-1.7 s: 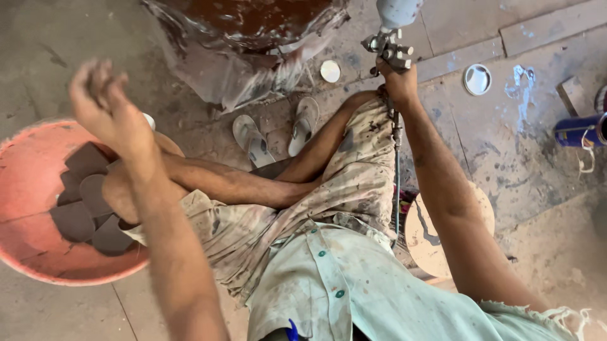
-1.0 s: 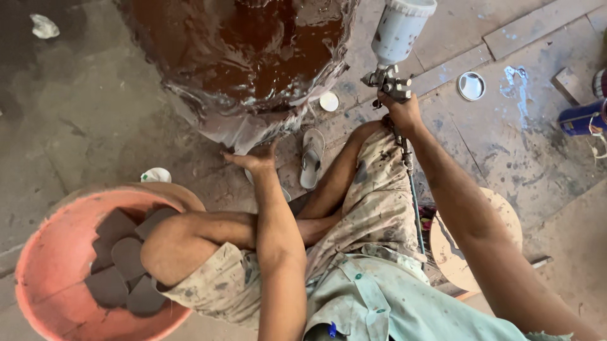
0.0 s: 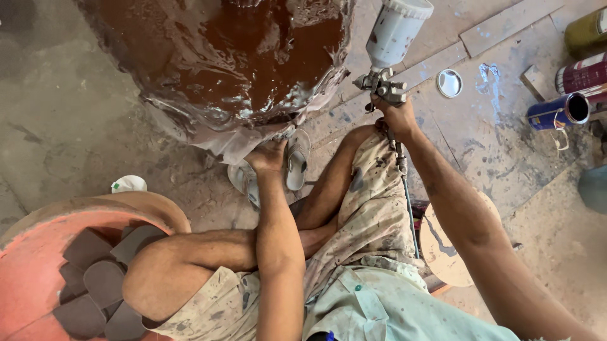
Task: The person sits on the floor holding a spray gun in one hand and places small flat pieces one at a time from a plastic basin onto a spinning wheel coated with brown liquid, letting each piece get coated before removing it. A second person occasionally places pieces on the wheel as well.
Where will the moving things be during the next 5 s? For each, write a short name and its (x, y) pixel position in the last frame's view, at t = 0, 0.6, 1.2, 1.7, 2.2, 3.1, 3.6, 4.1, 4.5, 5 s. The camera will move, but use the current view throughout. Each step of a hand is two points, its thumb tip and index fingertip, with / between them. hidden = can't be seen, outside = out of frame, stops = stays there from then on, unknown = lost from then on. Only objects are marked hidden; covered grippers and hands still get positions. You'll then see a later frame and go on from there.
spray gun with white cup: (384, 66) (385, 64) (387, 66) (389, 78) (395, 65) (394, 52) (394, 57) (384, 69) (384, 71) (382, 74)
round brown-coated spinning wheel: (218, 43) (229, 4) (253, 16) stops
flat arch-shaped piece: hidden hidden hidden hidden hidden (77, 294) (76, 309) (55, 316) (138, 206) outside
flat arch-shaped piece: hidden hidden hidden hidden hidden (84, 285) (82, 302) (56, 317) (120, 214) outside
left hand: (230, 137)/(254, 116) (240, 136)/(261, 119) (236, 134)/(268, 118) (264, 172)/(299, 157) (101, 338)/(104, 332) (73, 267)/(43, 321) (110, 287)/(54, 308) (97, 284)/(31, 294) (158, 239)/(90, 185) (250, 6)/outside
right hand: (369, 92)/(373, 93) (372, 92)/(373, 93) (371, 94)/(373, 92) (377, 97)/(379, 98) (383, 87)/(385, 82) (384, 77)/(386, 68) (382, 88)/(383, 79) (373, 99)/(376, 100) stops

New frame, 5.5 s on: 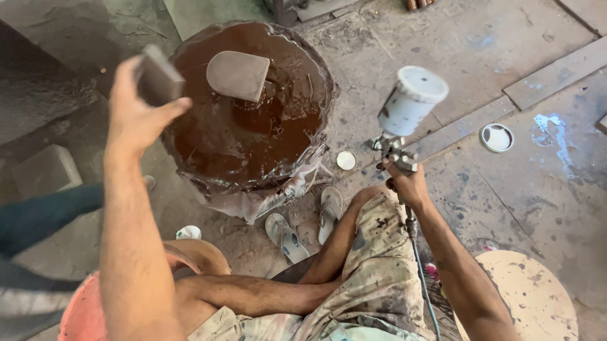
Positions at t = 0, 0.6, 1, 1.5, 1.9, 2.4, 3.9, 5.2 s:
spray gun with white cup: (396, 135) (477, 114) (493, 149) (497, 150) (491, 144) (494, 125) (413, 68) (375, 133)
round brown-coated spinning wheel: (247, 106) (237, 108) (240, 109) (243, 111) (239, 114) (230, 114) (222, 115) (230, 119)
flat arch-shaped piece: (159, 78) (150, 153) (167, 174) (252, 214) (310, 199) (213, 208) (301, 213) (296, 211)
left hand: (188, 104)/(150, 58) (149, 149)/(143, 139) (165, 171)/(154, 158) (264, 214)/(227, 194) (335, 219)/(304, 180) (242, 210)/(190, 184) (313, 233)/(287, 189) (308, 226)/(289, 196)
right hand: (385, 160)/(384, 165) (509, 138)/(454, 149) (531, 169)/(474, 161) (535, 174)/(470, 163) (528, 168)/(458, 178) (515, 153)/(464, 148) (437, 97)/(402, 107) (369, 152)/(368, 138)

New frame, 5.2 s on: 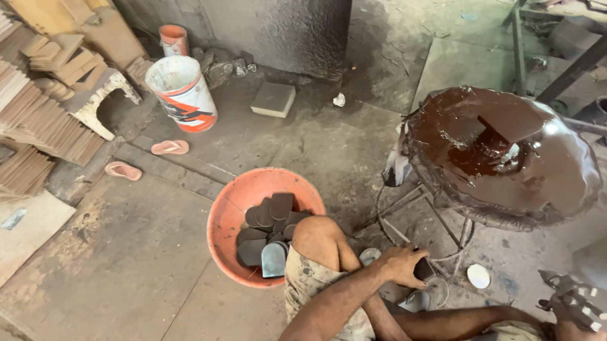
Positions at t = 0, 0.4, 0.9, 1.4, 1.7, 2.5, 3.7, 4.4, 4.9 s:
flat arch-shaped piece: (423, 268) (410, 260) (418, 257) (423, 267) (424, 259) (427, 260) (411, 280) (412, 283) (416, 274)
left hand: (423, 290)/(427, 253) (429, 246)/(406, 248) (419, 261)/(415, 227) (423, 243)/(413, 240) (422, 248)/(412, 234) (422, 253)/(427, 243) (422, 266)/(419, 264) (427, 279)/(425, 272) (419, 280)/(417, 263)
right hand: (552, 293)/(565, 281) (543, 279)/(557, 269) (541, 276)/(556, 267) (543, 279)/(557, 270) (544, 280)/(558, 271) (543, 295)/(547, 296) (544, 293)/(545, 301) stops

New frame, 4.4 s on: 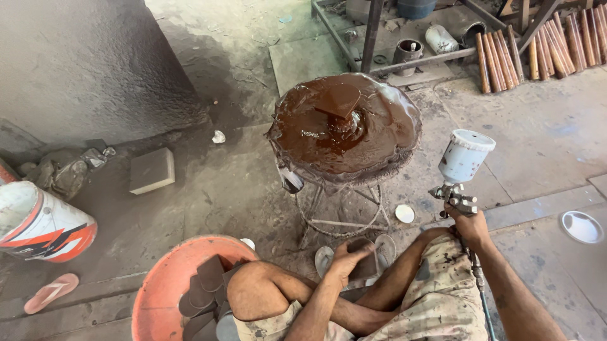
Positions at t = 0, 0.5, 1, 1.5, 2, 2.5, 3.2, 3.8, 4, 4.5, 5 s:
spray gun with white cup: (455, 182) (455, 182) (456, 181) (458, 183) (461, 186) (462, 184) (493, 182) (578, 215) (598, 199) (592, 227) (597, 210)
round brown-coated spinning wheel: (346, 128) (346, 128) (346, 128) (346, 128) (346, 128) (346, 128) (355, 126) (353, 139) (354, 134) stops
flat arch-shaped piece: (362, 258) (361, 247) (356, 246) (368, 252) (387, 222) (351, 116) (349, 101) stops
left hand: (369, 246)/(366, 241) (365, 251)/(356, 238) (358, 241)/(357, 237) (352, 252)/(353, 244) (371, 245)/(362, 217) (343, 134)/(326, 119) (320, 172)/(305, 159) (351, 203)/(321, 180) (376, 211)/(348, 185) (350, 192)/(327, 169) (363, 212)/(331, 189)
right hand: (443, 201)/(445, 206) (443, 202)/(446, 207) (443, 202)/(445, 206) (445, 203)/(446, 205) (447, 204)/(449, 208) (450, 204)/(450, 209) (479, 208)/(472, 212) (599, 235)/(540, 233) outside/(566, 222) outside/(546, 239) outside/(555, 227)

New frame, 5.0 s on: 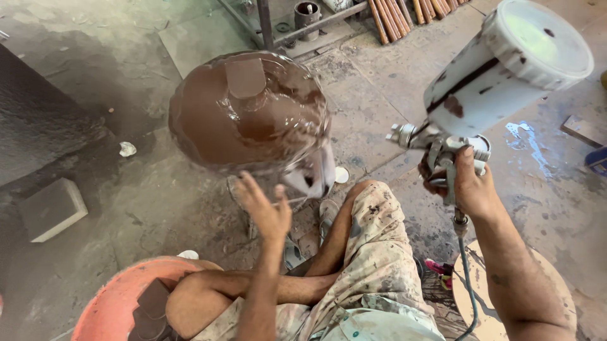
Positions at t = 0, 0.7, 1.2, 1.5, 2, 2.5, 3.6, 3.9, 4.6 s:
spray gun with white cup: (455, 133) (441, 103) (415, 90) (398, 51) (379, 40) (372, 110) (375, 137) (377, 130) (373, 125)
left hand: (280, 187)/(243, 174) (253, 185)/(221, 163) (298, 188)/(272, 166) (305, 188)/(275, 166) (303, 188)/(277, 166) (277, 212)/(265, 198) (435, 162)/(444, 141) (129, 257)/(118, 235) (218, 306)/(179, 335)
right hand: (467, 145)/(432, 155) (454, 120)/(427, 129) (440, 104)/(402, 115) (415, 68)/(399, 95) (394, 56)/(376, 84) (364, 137)/(366, 141) (373, 162)/(374, 163) (375, 155)/(374, 150) (371, 144)/(368, 135)

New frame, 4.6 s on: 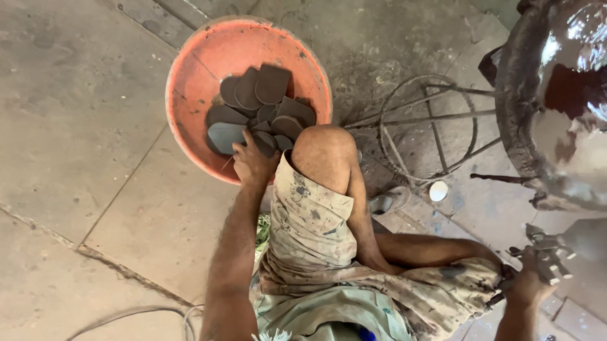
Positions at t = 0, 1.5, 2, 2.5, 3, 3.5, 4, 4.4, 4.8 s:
spray gun with white cup: (560, 249) (523, 234) (519, 233) (517, 233) (521, 234) (521, 236) (521, 235) (523, 236) (527, 238)
small stack of flat arch-shaped pieces: (263, 143) (361, 99) (360, 96) (356, 88) (356, 89) (360, 89) (360, 89) (363, 91) (372, 100)
left hand: (280, 153)/(240, 128) (354, 77)/(369, 85) (359, 77)/(363, 79) (357, 78)/(359, 73) (366, 93)/(351, 66) (367, 95)/(362, 80) (367, 94)/(363, 81) (369, 94)/(366, 82) (378, 110)/(373, 88)
right hand: (527, 250)/(539, 244) (491, 241)/(485, 243) (489, 241)/(482, 241) (489, 241)/(481, 241) (492, 241)/(484, 242) (493, 241)/(487, 243) stops

